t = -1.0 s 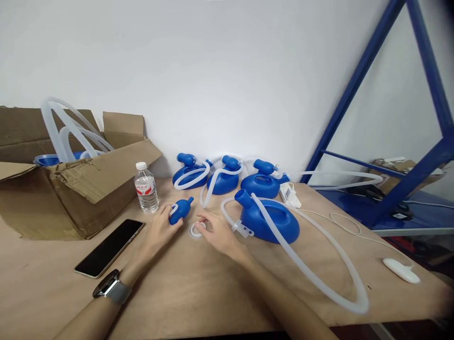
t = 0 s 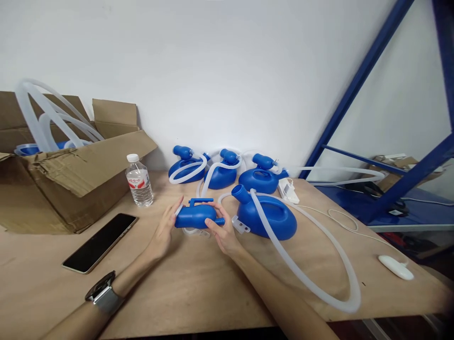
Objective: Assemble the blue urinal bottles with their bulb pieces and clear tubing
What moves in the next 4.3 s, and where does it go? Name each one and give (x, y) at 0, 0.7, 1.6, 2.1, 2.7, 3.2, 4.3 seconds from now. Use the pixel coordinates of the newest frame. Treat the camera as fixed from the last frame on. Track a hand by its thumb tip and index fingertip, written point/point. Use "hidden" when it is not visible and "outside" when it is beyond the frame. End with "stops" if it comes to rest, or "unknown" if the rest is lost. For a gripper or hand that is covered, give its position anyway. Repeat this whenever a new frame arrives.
blue bulb piece with handle: (196, 216) (197, 217) (174, 204) stops
long clear tubing with end cap: (353, 305) (353, 305) (353, 305) (353, 305) (392, 316) (377, 314) (377, 314)
white plastic ring: (177, 214) (177, 214) (166, 215) (160, 215) stops
white plastic ring: (190, 230) hidden (192, 229) (194, 227) (196, 226) (220, 210) (234, 202)
left hand: (176, 212)/(180, 197) (191, 221)/(184, 199) (173, 208)/(166, 205) (197, 235)/(204, 226) (196, 231)/(198, 216) (223, 213)/(221, 201) (240, 210)/(241, 194)
right hand: (205, 219)/(207, 204) (204, 221)/(205, 206) (191, 243)/(192, 231) (203, 228)/(196, 221) (256, 197)/(259, 183) (257, 201)/(262, 199) (256, 207)/(261, 201)

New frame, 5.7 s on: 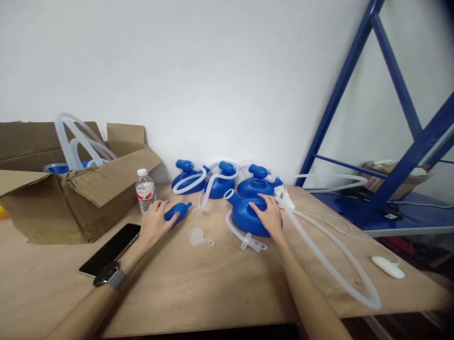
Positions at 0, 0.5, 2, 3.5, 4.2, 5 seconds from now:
blue bulb piece with handle: (177, 212) (178, 211) (193, 228) (184, 215) (190, 218) (188, 217)
clear round lid with tab: (196, 236) (191, 234) (206, 223) (199, 206) stops
left hand: (177, 212)/(171, 205) (177, 216)/(169, 207) (192, 237)/(195, 218) (184, 216)/(176, 210) (192, 226)/(181, 216) (189, 224)/(179, 216)
right hand: (252, 201)/(256, 195) (196, 240)/(192, 227) (199, 223)/(202, 216) (203, 222)/(205, 217) (205, 219)/(204, 219) (207, 222)/(207, 221)

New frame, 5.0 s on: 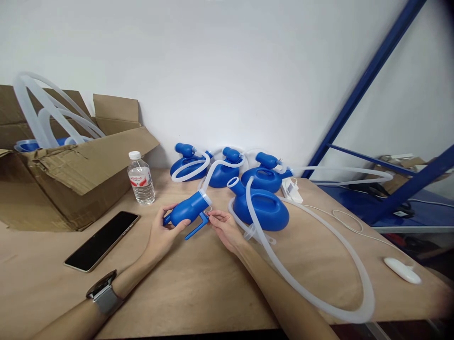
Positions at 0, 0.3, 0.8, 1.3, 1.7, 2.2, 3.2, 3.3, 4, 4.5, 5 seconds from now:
clear round lid with tab: (205, 197) (205, 201) (207, 200) (205, 198) (204, 198) (193, 208) (190, 204) (190, 208) (188, 210) (176, 208) (174, 208)
left hand: (189, 218)/(178, 207) (190, 220)/(178, 210) (187, 216)/(177, 210) (187, 213)/(180, 211) (192, 219)/(189, 203) (195, 224)/(191, 204) (196, 222)/(191, 206) (197, 224)/(191, 207) (196, 222)/(191, 209) (192, 215)/(188, 209) (187, 213)/(175, 197)
right hand: (210, 216)/(209, 214) (207, 222)/(207, 218) (208, 219)/(204, 215) (206, 214)/(202, 209) (203, 220)/(200, 217) (193, 233)/(192, 227) (194, 231)/(200, 227) (195, 231)/(200, 227) (193, 233)/(204, 226) (204, 227)/(202, 218) (239, 228)/(236, 214)

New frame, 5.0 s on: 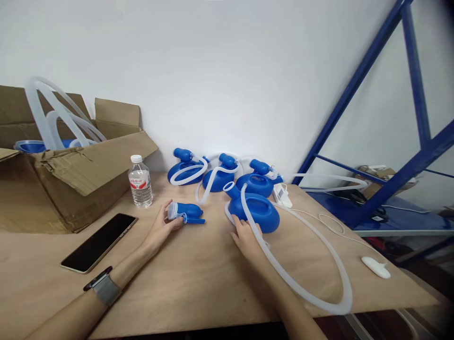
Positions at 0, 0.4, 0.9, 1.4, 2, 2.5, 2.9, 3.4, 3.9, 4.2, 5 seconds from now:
blue bulb piece with handle: (188, 212) (190, 214) (192, 218) (182, 209) (179, 210) (185, 213) (185, 220) (184, 223) (185, 225) (187, 225) (182, 215)
long clear tubing with end cap: (345, 307) (345, 307) (340, 305) (386, 314) (363, 294) (384, 294) (386, 294) (378, 284) (368, 280) (364, 277) (357, 279)
clear round lid with tab: (172, 211) (175, 217) (175, 216) (162, 211) (158, 210) (164, 217) (165, 221) (163, 218) (165, 220) (164, 221) (162, 224)
left hand: (185, 215)/(173, 200) (187, 220)/(179, 209) (184, 211)/(181, 214) (166, 205)/(170, 205) (164, 208)/(164, 204) (169, 202)/(177, 204) (172, 223)/(177, 211) (180, 218)/(177, 213) (182, 218)/(176, 216) (184, 221)/(178, 217) (177, 209)/(175, 210)
right hand: (234, 230)/(231, 217) (222, 218)/(221, 203) (239, 191)/(236, 182) (241, 204)/(227, 203) (219, 216)/(211, 207) (221, 213)/(218, 213) (219, 218)/(218, 218) (214, 223)/(212, 223) (213, 225)/(212, 226) (212, 225)/(214, 227) (206, 223)/(204, 222)

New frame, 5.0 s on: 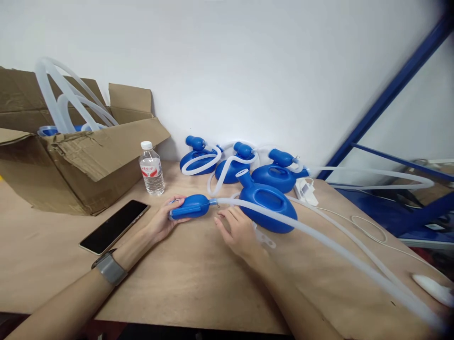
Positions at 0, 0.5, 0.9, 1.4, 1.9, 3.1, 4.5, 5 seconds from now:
blue bulb piece with handle: (192, 207) (193, 211) (193, 211) (193, 212) (195, 214) (192, 209) (199, 231) (199, 231)
long clear tubing with end cap: (436, 320) outside outside outside outside outside outside outside
white plastic ring: (242, 173) (242, 173) (242, 173) (242, 173) (242, 173) (242, 173) (243, 174) (235, 184)
clear round lid with tab: (171, 214) (171, 217) (170, 217) (171, 217) (173, 212) (171, 208) (182, 216) hidden
left hand: (187, 200)/(185, 200) (187, 202)/(187, 201) (187, 202)/(187, 201) (188, 203)/(187, 202) (191, 206)/(188, 204) (188, 203)/(184, 201) (238, 191)/(238, 177) (231, 186)/(233, 176)
right hand: (218, 217)/(216, 215) (222, 211)/(217, 197) (221, 213)/(216, 212) (218, 216)/(215, 219) (214, 215)/(214, 226) (214, 221)/(212, 216) (269, 194)/(273, 181) (274, 198)/(274, 195)

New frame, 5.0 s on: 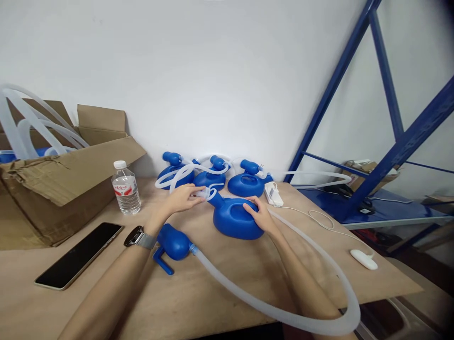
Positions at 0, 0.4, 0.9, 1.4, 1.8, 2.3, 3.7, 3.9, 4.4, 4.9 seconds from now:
blue urinal bottle: (238, 217) (238, 219) (237, 221) (236, 226) (236, 225) (235, 226) stops
long clear tubing with end cap: (350, 323) (341, 299) (320, 268) (330, 280) (333, 281) hidden (337, 302) (338, 301) (341, 308) (341, 309)
left hand: (205, 196)/(207, 187) (210, 203)/(214, 192) (211, 207)/(214, 201) (214, 203)/(215, 205) (214, 201)/(214, 205) unknown
right hand: (243, 203)/(244, 200) (244, 205)/(245, 203) (243, 207)/(245, 204) (241, 210)/(244, 207) (241, 210)/(243, 206) (241, 210)/(243, 205) (235, 209)/(232, 202) (224, 210)/(218, 206) (224, 213)/(218, 213) (224, 216)/(217, 212)

